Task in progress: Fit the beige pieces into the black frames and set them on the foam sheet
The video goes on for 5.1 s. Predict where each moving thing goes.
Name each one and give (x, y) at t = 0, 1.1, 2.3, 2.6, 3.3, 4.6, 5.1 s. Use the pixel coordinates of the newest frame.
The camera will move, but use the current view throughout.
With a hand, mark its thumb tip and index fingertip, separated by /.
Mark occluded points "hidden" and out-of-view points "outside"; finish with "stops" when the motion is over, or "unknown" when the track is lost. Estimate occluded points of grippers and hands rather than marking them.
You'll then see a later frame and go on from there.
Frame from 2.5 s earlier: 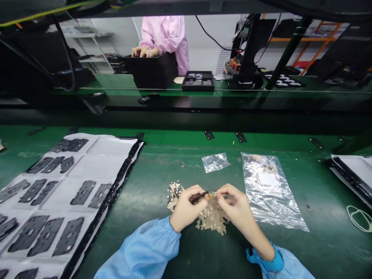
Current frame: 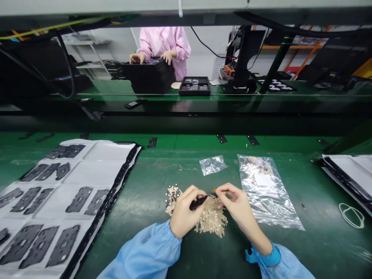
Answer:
black plastic frame: (198, 202) (194, 195) (196, 186) (196, 186) (196, 187) (200, 192) (200, 192)
small beige adhesive piece: (214, 191) (211, 195) (204, 193) (204, 193) (204, 195) (208, 201) (208, 202)
left hand: (205, 200)/(208, 199) (206, 195)/(208, 196) (198, 188)/(198, 180) (199, 188)/(198, 180) (198, 188)/(198, 180) (203, 192)/(203, 184) (203, 192)/(203, 185)
right hand: (216, 191)/(216, 195) (213, 194)/(213, 197) (211, 194)/(203, 195) (211, 195)/(203, 194) (214, 193)/(207, 194) (208, 200)/(209, 202) (207, 203)/(209, 201)

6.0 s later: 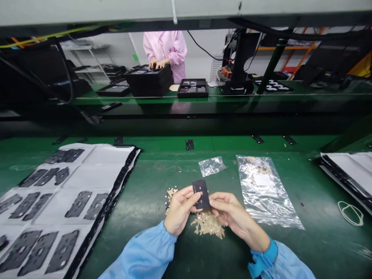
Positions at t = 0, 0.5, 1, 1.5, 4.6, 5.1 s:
black plastic frame: (201, 195) (199, 192) (203, 196) (204, 200) (198, 143) (198, 143)
left hand: (201, 193)/(202, 186) (199, 192)/(198, 188) (195, 196)/(197, 198) (203, 200)/(206, 201) (124, 133)/(120, 131) (120, 126)/(120, 127)
right hand: (209, 201)/(208, 202) (209, 198)/(206, 199) (212, 196)/(212, 194) (209, 203)/(206, 203) unknown

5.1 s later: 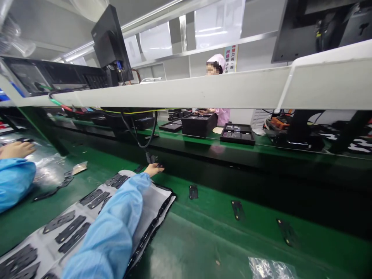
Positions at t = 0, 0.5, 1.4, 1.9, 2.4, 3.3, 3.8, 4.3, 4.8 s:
black plastic frame: (160, 166) outside outside outside outside outside outside outside outside
left hand: (166, 166)/(166, 166) outside outside outside outside outside outside outside outside

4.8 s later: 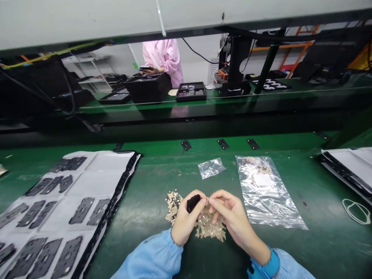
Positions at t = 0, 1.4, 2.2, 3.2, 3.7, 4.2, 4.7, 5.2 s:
black plastic frame: (194, 203) (193, 207) (189, 202) (192, 205) (196, 207) (195, 209) (196, 214) (190, 203)
small beige adhesive piece: (208, 200) (205, 201) (204, 198) (206, 202) (217, 189) (214, 193) (209, 200) (208, 197)
left hand: (207, 199)/(207, 201) (204, 205)/(206, 210) (202, 200)/(203, 202) (203, 203)/(206, 208) (201, 204)/(204, 209) (203, 203)/(206, 204) (206, 207)/(212, 203) (203, 199)/(206, 199)
right hand: (211, 201)/(211, 202) (209, 206)/(204, 209) (216, 205)/(207, 206) (207, 205)/(206, 208) (219, 189)/(219, 191) (215, 193)/(216, 196) (209, 200)/(209, 203) (210, 198)/(208, 198)

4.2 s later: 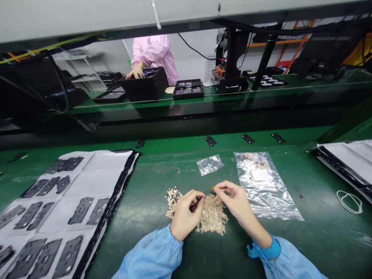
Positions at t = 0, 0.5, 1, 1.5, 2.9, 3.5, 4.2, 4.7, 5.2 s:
black plastic frame: (195, 205) (196, 209) (189, 199) (190, 203) (193, 190) (195, 190) (196, 192) (198, 195) (194, 193)
small beige adhesive piece: (213, 188) (208, 196) (207, 193) (210, 195) (201, 194) (203, 195) (205, 199) hidden hidden
left hand: (202, 199)/(206, 200) (206, 203)/(212, 198) (202, 195)/(206, 194) (195, 194)/(198, 191) (196, 189)/(194, 182) (197, 190)/(195, 183) (200, 192)/(199, 184) (199, 195)/(200, 187) (196, 192)/(193, 190)
right hand: (214, 189)/(215, 191) (209, 195)/(208, 199) (209, 194)/(207, 194) (210, 194)/(211, 198) (208, 194)/(205, 206) (210, 193)/(204, 196) (205, 198)/(206, 200) (207, 203)/(206, 202) (208, 196)/(207, 198)

